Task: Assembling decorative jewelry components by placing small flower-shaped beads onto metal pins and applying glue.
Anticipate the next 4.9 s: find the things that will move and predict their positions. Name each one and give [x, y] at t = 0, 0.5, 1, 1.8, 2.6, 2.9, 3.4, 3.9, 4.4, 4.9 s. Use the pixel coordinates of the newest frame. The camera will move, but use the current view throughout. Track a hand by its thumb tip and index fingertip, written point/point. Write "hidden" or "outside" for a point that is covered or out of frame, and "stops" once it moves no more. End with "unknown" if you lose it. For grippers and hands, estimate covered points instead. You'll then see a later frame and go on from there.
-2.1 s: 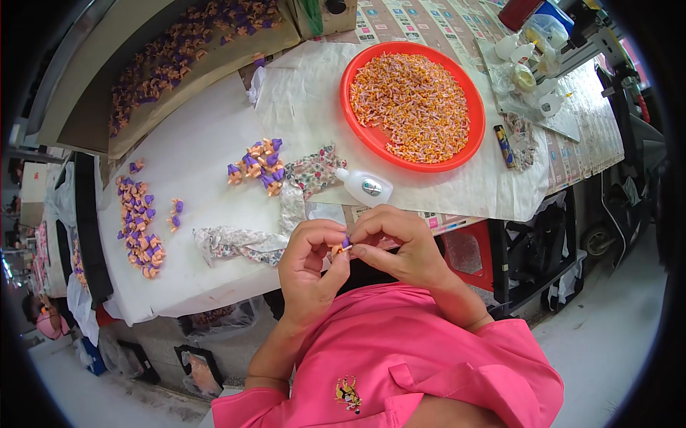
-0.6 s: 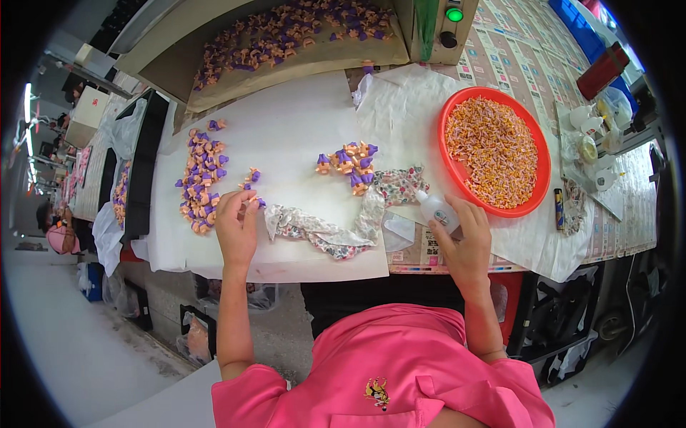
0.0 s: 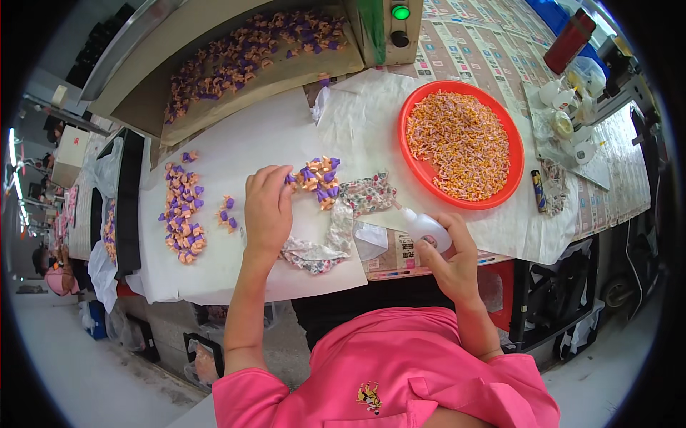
white glue bottle: [429, 231] [430, 244] [435, 260] [432, 259] [412, 226] [411, 221] [412, 214] stops
purple and peach figurine: [290, 180] [303, 214] [362, 236] [367, 239] [347, 244] [341, 248] [348, 254] [356, 254] [372, 254] [375, 256]
left hand: [284, 184]/[288, 168] [308, 217]/[303, 202] [367, 240]/[364, 227] [373, 242]/[367, 230] [361, 248]/[353, 234] [360, 251]/[352, 237] [361, 259]/[355, 245] [356, 258]/[352, 245] [367, 261]/[365, 244] [371, 262]/[369, 247]
right hand: [421, 244]/[427, 219] [419, 257]/[428, 233] [417, 268]/[437, 243] [419, 263]/[436, 240] [413, 231]/[426, 217] [426, 225]/[435, 210] [441, 163]/[440, 159] [420, 200]/[421, 193] [384, 257]/[384, 250] [385, 257]/[383, 253]

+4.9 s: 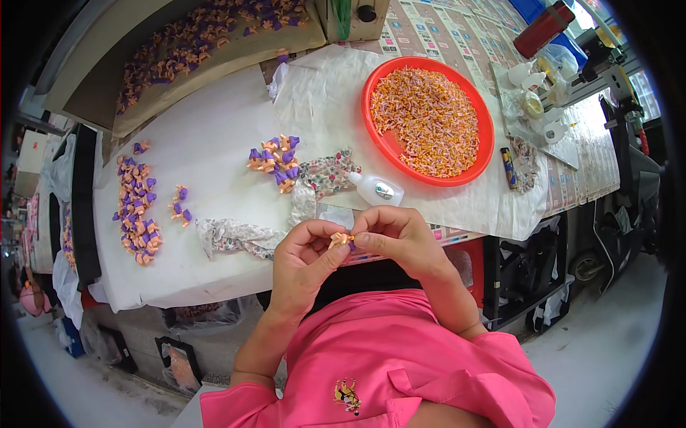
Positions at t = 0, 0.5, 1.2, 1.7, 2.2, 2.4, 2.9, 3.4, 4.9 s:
purple and peach figurine: [342, 240] [345, 238] [356, 245] [365, 247] [364, 248] [365, 249] [372, 253] [369, 253] [366, 248]
tiny orange and pink piece: [352, 238] [355, 237] [364, 244] [374, 247] hidden hidden hidden hidden hidden
left hand: [344, 246]/[340, 230] [346, 246]/[342, 229] [360, 253]/[356, 232] [368, 254]/[364, 236] [364, 256]/[366, 237] [364, 257]/[366, 239] [369, 262]/[370, 243] [368, 260]/[371, 243] [366, 257]/[365, 232]
right hand: [359, 240]/[356, 235] [364, 240]/[360, 234] [372, 249]/[372, 241] [382, 250]/[387, 240] [373, 256]/[382, 248] [375, 259]/[382, 248] [381, 262]/[387, 247] [379, 260]/[382, 242] [379, 258]/[380, 245]

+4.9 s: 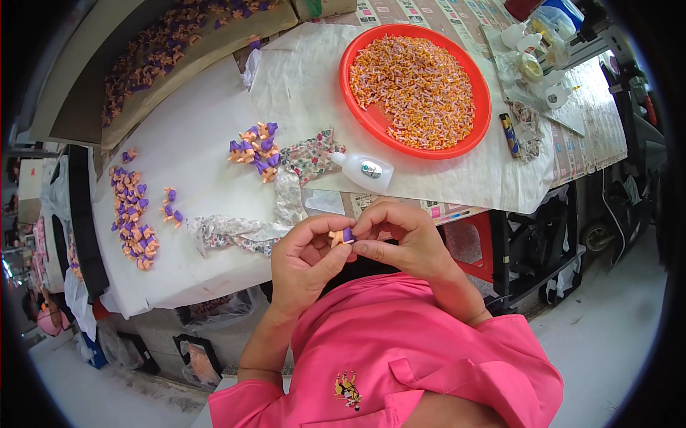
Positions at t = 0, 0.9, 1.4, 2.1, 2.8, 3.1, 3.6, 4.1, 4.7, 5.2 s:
purple and peach figurine: [342, 236] [342, 239] [342, 240] [345, 248] [344, 245] [347, 242] [345, 238] [343, 242] [233, 228] [173, 226]
left hand: [343, 247]/[340, 219] [342, 246]/[341, 229] [339, 241]/[339, 231] [345, 250]/[345, 240] [347, 249]/[346, 236] [347, 247]/[350, 231] [340, 237]/[346, 223] [336, 242]/[341, 227] [240, 233]/[234, 217] [178, 224]/[175, 218]
right hand: [359, 247]/[358, 232] [359, 241]/[355, 233] [360, 241]/[358, 233] [362, 245]/[356, 239] [363, 242]/[358, 236] [364, 240]/[365, 230] [361, 245]/[359, 227] [359, 251]/[354, 232] [359, 239]/[355, 229] [367, 211]/[366, 198]

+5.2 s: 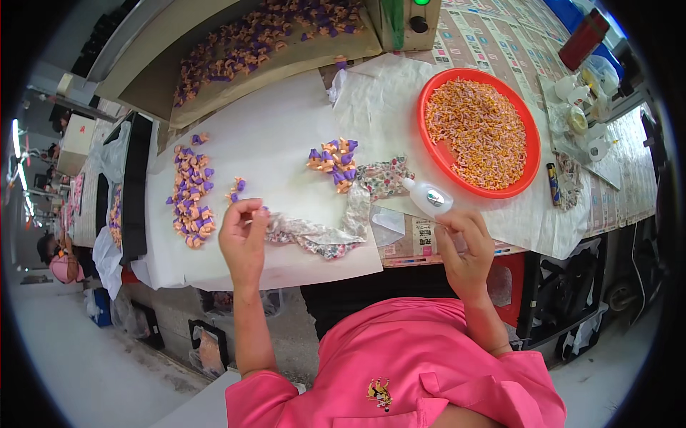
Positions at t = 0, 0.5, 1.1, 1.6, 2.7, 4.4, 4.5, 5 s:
white glue bottle: [430, 198] [426, 200] [446, 227] [452, 246] [448, 246] [429, 209] stops
purple and peach figurine: [344, 184] [344, 184] [345, 197] [389, 223] [391, 226] [387, 242] [390, 241] [398, 239]
left hand: [265, 212]/[262, 206] [296, 198]/[299, 188] [353, 203]/[351, 189] [394, 225]/[391, 212] [396, 228]/[394, 216] [394, 246]/[392, 231] [396, 245]/[394, 230] [405, 242]/[402, 228]
right hand: [440, 230]/[441, 219] [436, 211]/[446, 182] [446, 232]/[453, 209] [444, 253]/[463, 228] [443, 250]/[461, 227] [486, 155]/[482, 145] [487, 156]/[482, 146] [486, 174]/[479, 167]

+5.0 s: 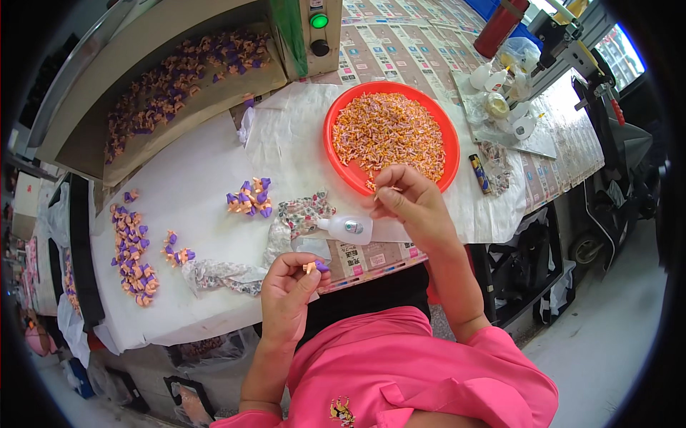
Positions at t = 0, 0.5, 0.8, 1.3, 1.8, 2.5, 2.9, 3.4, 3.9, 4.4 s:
purple and peach figurine: [315, 267] [305, 274] [304, 277] [309, 279] [314, 283] [331, 289] [334, 272] [353, 285] [379, 338] [396, 389]
tiny orange and pink piece: [376, 196] [327, 259] [313, 274] [313, 276] [316, 278] hidden hidden hidden hidden hidden
left hand: [315, 272]/[311, 259] [303, 278]/[301, 265] [301, 281]/[303, 268] [310, 282]/[309, 268] [315, 286]/[313, 270] [331, 292]/[328, 273] [336, 279]/[332, 262] [357, 294]/[352, 279] [382, 344]/[379, 333] [395, 390]/[396, 388]
right hand: [384, 189]/[377, 183] [333, 262]/[325, 251] [322, 277]/[318, 266] [323, 278]/[317, 268] [329, 279]/[323, 273] [346, 287]/[340, 284] [352, 278]/[349, 264] [367, 290]/[364, 277] [392, 339]/[392, 328] [414, 388]/[413, 381]

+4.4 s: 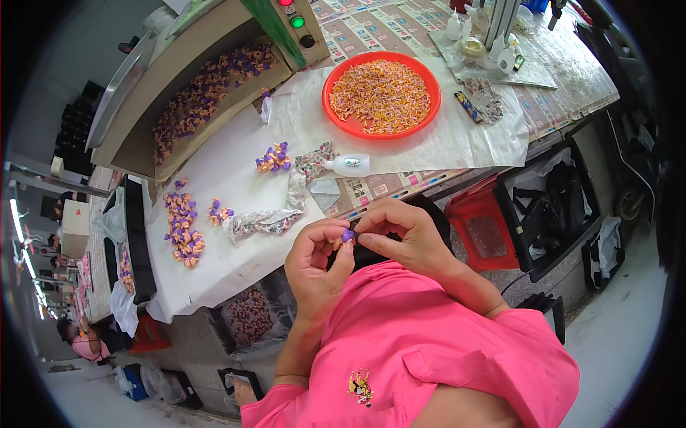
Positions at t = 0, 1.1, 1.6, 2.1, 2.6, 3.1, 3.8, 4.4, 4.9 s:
purple and peach figurine: [344, 238] [263, 205] [201, 202] [224, 202] [246, 199] [244, 194] [234, 179] [195, 185] [218, 160]
left hand: [348, 244]/[341, 232] [254, 209]/[263, 200] [199, 205]/[206, 199] [221, 205]/[230, 198] [245, 202]/[254, 197] [243, 197]/[249, 187] [235, 184]/[238, 177] [202, 190]/[193, 185] [217, 182]/[207, 171]
right hand: [364, 239]/[360, 229] [323, 211]/[319, 203] [304, 203]/[303, 198] [266, 211]/[259, 192] [258, 210]/[254, 193] [257, 205]/[255, 187] [284, 182]/[284, 167] [336, 162]/[335, 155] [402, 144]/[401, 138]

